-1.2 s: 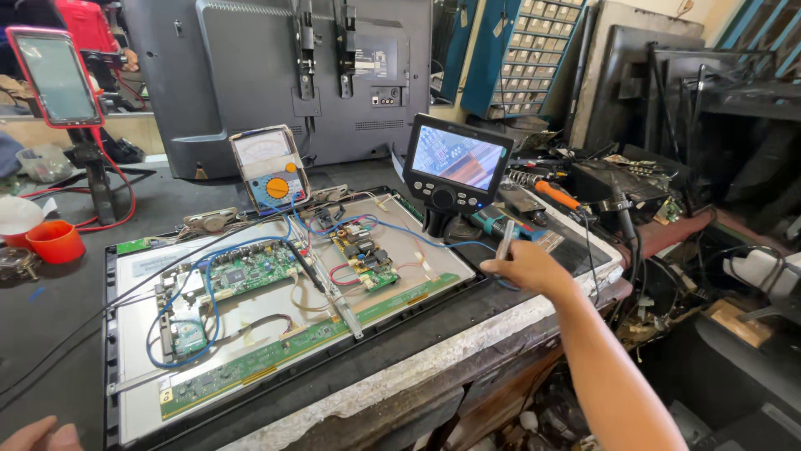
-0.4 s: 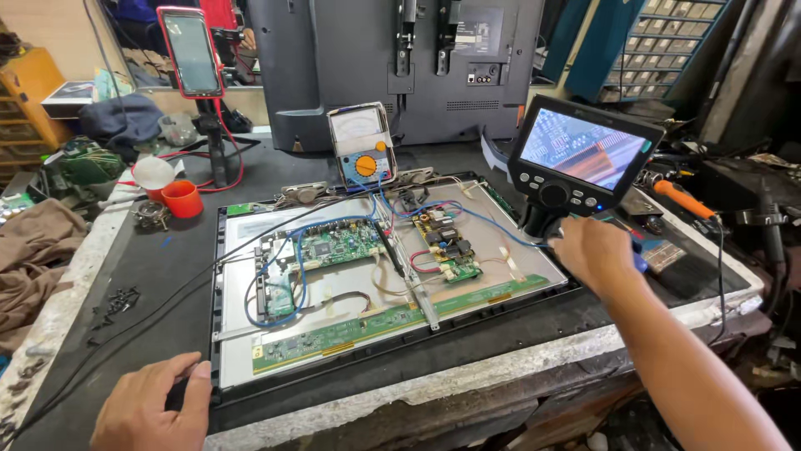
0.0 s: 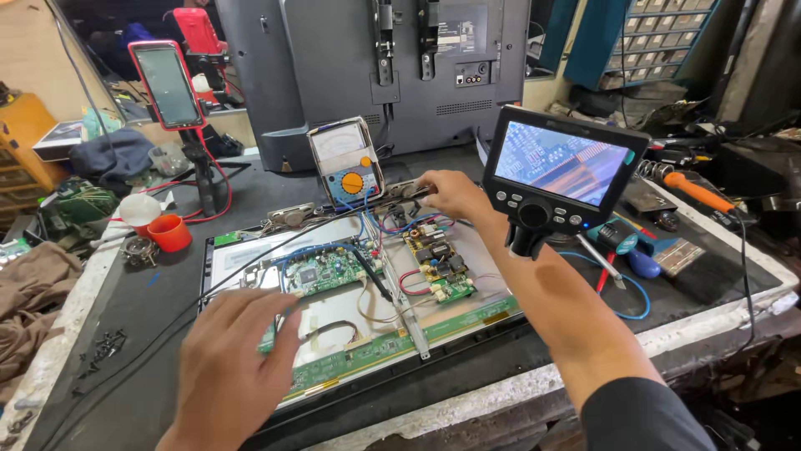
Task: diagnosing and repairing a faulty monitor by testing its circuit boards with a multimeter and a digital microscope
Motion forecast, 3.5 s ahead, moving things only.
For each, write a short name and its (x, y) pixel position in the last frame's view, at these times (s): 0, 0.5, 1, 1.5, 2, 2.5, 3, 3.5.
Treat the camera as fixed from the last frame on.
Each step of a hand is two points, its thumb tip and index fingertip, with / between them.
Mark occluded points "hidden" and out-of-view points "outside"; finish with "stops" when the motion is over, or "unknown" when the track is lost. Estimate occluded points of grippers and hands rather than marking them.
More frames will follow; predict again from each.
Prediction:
black power cord connector: (419, 194) (406, 203) (404, 207) (406, 207) (407, 206) (410, 202) (396, 212) (396, 212)
left hand: (294, 312)/(294, 298) (390, 218)/(398, 204) (388, 227)/(395, 219) (393, 229)/(392, 227) (400, 225)/(397, 231) (408, 214)/(415, 212) (271, 366)/(278, 348) (168, 430)/(143, 417)
right hand: (427, 200)/(419, 188) (406, 205)/(407, 203) (406, 212)/(414, 205) (409, 215)/(420, 211) (405, 213)/(409, 210) (410, 206)/(405, 194) (603, 331)/(598, 319) (564, 298)/(578, 275)

